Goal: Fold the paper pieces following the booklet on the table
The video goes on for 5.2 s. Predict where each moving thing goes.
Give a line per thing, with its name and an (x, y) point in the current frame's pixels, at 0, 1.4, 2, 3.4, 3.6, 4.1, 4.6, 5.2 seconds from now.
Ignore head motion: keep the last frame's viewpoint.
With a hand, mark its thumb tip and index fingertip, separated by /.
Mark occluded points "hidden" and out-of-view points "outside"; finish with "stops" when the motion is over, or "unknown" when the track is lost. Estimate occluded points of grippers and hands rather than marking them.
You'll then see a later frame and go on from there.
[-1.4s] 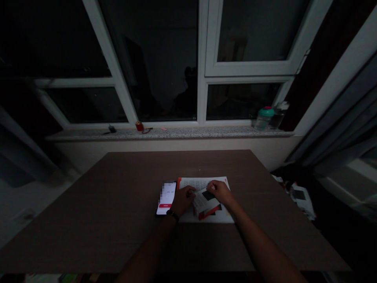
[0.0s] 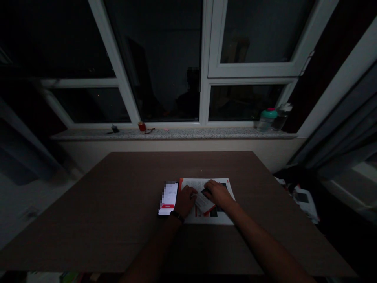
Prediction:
small pink folded paper: hidden hidden hidden (214, 191) (212, 190) (215, 188) (220, 186) hidden
left hand: (194, 197)/(197, 194) (204, 209)/(200, 197) (199, 207)/(200, 196) (199, 208)/(206, 197) (202, 210)/(207, 198) (203, 210)/(207, 197) (201, 206)/(203, 196) (204, 208)/(204, 194)
right hand: (205, 193)/(205, 188) (204, 211)/(201, 195) (208, 205)/(203, 194) (214, 195)/(210, 187) (212, 193)/(211, 187) (215, 190)/(214, 186) (222, 190)/(218, 182) (214, 194)/(213, 191)

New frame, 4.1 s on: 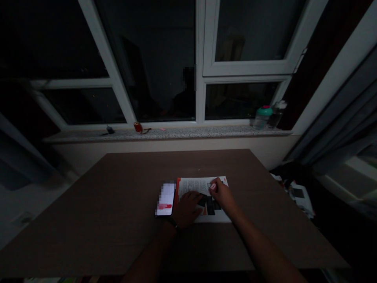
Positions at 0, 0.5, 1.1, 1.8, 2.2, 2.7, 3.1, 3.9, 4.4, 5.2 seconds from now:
right hand: (212, 189)/(212, 184) (220, 188)/(215, 181) (212, 193)/(210, 190) (208, 194)/(205, 193) (208, 196)/(204, 195) (208, 198)/(202, 198) (208, 199)/(201, 199) (208, 199)/(202, 200) (209, 197)/(202, 193) (209, 198)/(202, 193)

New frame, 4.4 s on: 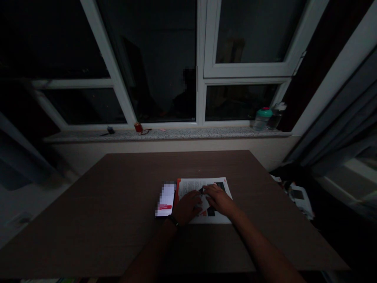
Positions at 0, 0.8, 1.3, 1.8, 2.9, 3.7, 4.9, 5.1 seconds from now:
right hand: (209, 198)/(202, 194) (209, 199)/(202, 194) (207, 198)/(201, 191) (208, 197)/(204, 188) (206, 199)/(202, 193) (209, 198)/(203, 193) (212, 198)/(202, 186) (211, 196)/(202, 186)

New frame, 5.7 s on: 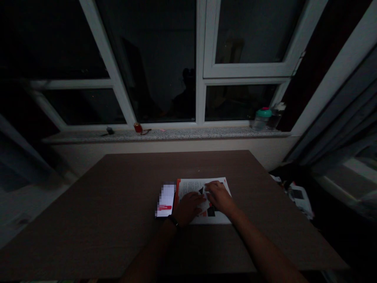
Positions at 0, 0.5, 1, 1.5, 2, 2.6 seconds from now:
left hand: (200, 209)/(207, 200) (200, 210)/(205, 199) (198, 209)/(204, 197) (193, 206)/(201, 195) (199, 205)/(202, 193) (198, 206)/(203, 194)

